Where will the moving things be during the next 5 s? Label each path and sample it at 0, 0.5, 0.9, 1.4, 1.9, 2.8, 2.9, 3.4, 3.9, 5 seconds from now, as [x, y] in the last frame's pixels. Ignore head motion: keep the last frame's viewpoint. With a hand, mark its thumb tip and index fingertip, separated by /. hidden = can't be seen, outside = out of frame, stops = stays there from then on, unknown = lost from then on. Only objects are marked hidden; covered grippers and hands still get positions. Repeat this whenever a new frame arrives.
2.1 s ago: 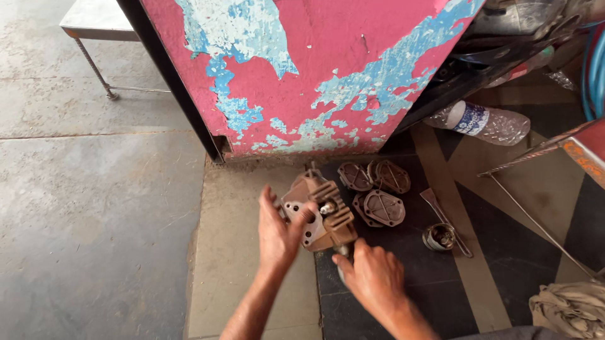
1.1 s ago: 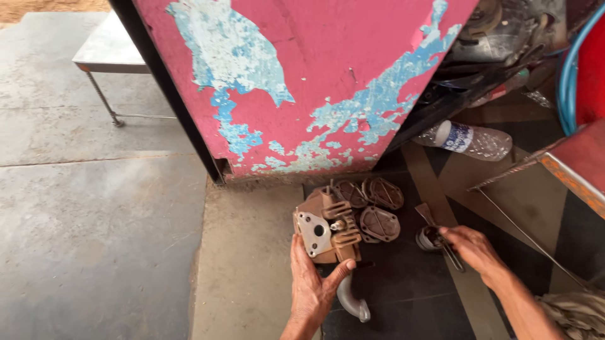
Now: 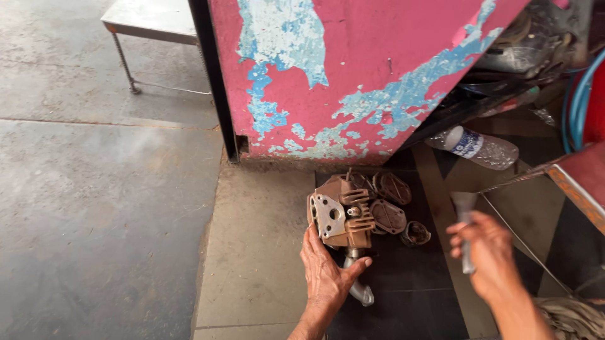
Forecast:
flat metal scraper: [465, 229] [358, 260] [348, 253] [347, 238] [344, 246] [339, 251] [339, 250] [336, 238] [335, 231] [338, 221]
left hand: [370, 261]/[311, 222] [365, 265]/[312, 225] [356, 262]/[310, 225] [355, 255]/[311, 223] [354, 260]/[310, 224] [351, 258]/[315, 223] [350, 255]/[314, 223] [347, 248]/[311, 226] [348, 249]/[312, 226] [347, 254]/[311, 225]
right hand: [460, 229]/[458, 217] [354, 278]/[358, 247] [350, 277]/[354, 247] [351, 257]/[354, 233] [355, 266]/[353, 240] [346, 274]/[343, 245] [347, 272]/[344, 244] [340, 253]/[338, 229] [343, 252]/[340, 227] [342, 239]/[341, 216]

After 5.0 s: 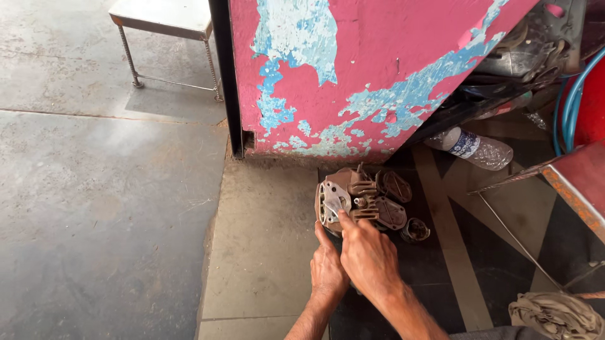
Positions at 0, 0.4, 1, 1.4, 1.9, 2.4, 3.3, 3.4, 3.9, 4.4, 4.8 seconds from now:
finned engine cylinder head with curved pipe: [349, 201] [345, 200] [346, 202] [344, 199] [343, 202] [351, 201] [355, 217] [352, 210] stops
flat metal scraper: [342, 215] [341, 205] [341, 206] [340, 196] [343, 199] [317, 215] [366, 217] [362, 211] [356, 209] stops
left hand: [349, 249]/[313, 221] [358, 250]/[313, 222] [361, 254]/[314, 223] [362, 254]/[313, 222] [365, 258]/[315, 223] [360, 249]/[340, 223] [380, 242]/[326, 213] [375, 236]/[333, 217] [375, 236]/[337, 225] stops
right hand: [346, 233]/[344, 211] [346, 225]/[343, 204] [347, 225]/[344, 205] [346, 212]/[342, 193] [352, 211]/[343, 194] [322, 220]/[314, 204] [370, 225]/[364, 205] [368, 224]/[364, 206] [364, 220]/[357, 202] [361, 217]/[354, 201] [358, 216]/[353, 202]

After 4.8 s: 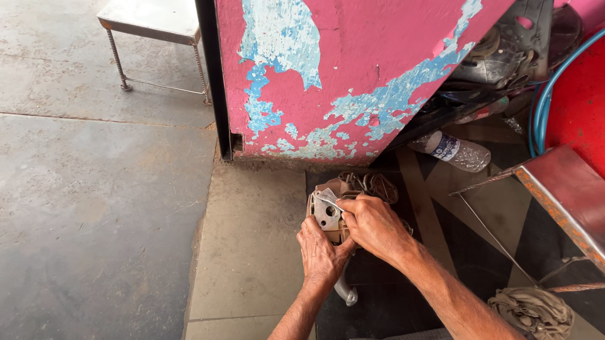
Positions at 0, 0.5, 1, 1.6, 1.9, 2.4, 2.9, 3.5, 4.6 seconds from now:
flat metal scraper: [340, 207] [339, 209] [336, 208] [341, 200] [355, 210] [352, 211] [349, 203] [350, 207] [341, 202]
right hand: [345, 214]/[340, 201] [343, 215]/[339, 202] [338, 215]/[337, 204] [339, 205]/[339, 194] [358, 220]/[357, 201] [356, 218]/[352, 203] [355, 211]/[350, 200] [357, 215]/[352, 202] [344, 210]/[341, 196]

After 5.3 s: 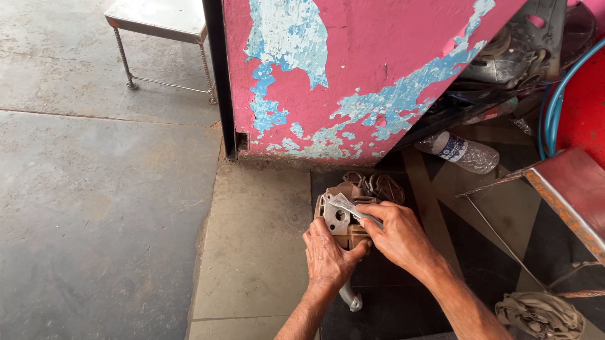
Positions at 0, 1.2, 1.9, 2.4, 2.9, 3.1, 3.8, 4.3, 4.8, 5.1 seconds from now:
flat metal scraper: [357, 212] [356, 211] [351, 209] [353, 210] [354, 209] [356, 212] [351, 210] [367, 196] [372, 213] [372, 211]
left hand: [369, 247]/[330, 225] [365, 245]/[328, 223] [366, 246]/[330, 225] [365, 246]/[329, 223] [364, 243]/[331, 224] [365, 244]/[330, 222] [369, 242]/[331, 223] [371, 250]/[333, 224] [372, 248]/[327, 207] [366, 253]/[320, 201]
right hand: [362, 219]/[359, 205] [361, 218]/[357, 204] [358, 216]/[354, 202] [357, 218]/[354, 203] [360, 217]/[356, 203] [362, 219]/[358, 205] [355, 215]/[352, 204] [371, 209]/[370, 195] [376, 224]/[375, 208] [376, 227]/[375, 207]

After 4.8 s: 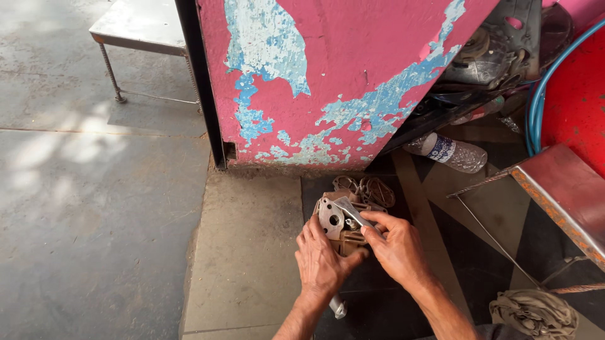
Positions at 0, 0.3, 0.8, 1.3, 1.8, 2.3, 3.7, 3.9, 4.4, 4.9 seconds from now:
finned engine cylinder head with curved pipe: [342, 223] [341, 221] [329, 203] [332, 212] [334, 221] [334, 222] [342, 228] stops
flat metal scraper: [359, 218] [359, 216] [357, 208] [358, 204] [354, 209] [353, 208] [362, 211] [364, 209] [366, 205] [367, 200]
left hand: [361, 254]/[316, 214] [355, 258]/[309, 208] [328, 232]/[303, 185] [327, 252]/[305, 197] [348, 253]/[303, 207] [344, 253]/[302, 209] [349, 259]/[308, 212] stops
right hand: [364, 229]/[362, 214] [363, 232]/[362, 213] [362, 220]/[362, 202] [361, 212]/[359, 200] [360, 217]/[359, 208] [356, 214]/[356, 207] [371, 215]/[367, 209] [372, 213]/[366, 205] [375, 210]/[367, 202] [377, 205]/[367, 196]

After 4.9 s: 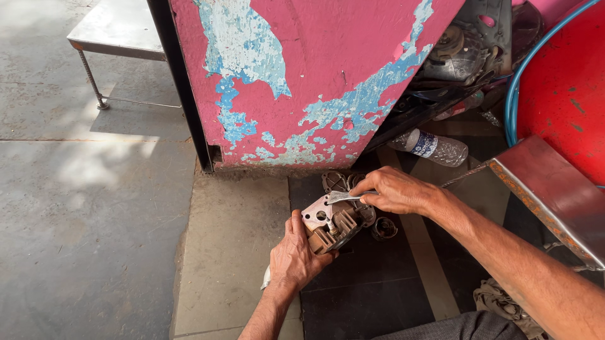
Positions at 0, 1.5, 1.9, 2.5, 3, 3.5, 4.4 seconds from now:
flat metal scraper: [353, 197] [345, 202] [362, 192] [355, 211] stops
right hand: [362, 202]/[353, 193] [353, 208]/[349, 201] [368, 201]/[366, 189] [362, 217]/[359, 209] [355, 210]/[352, 202] [361, 220]/[359, 210] [357, 214]/[355, 205]

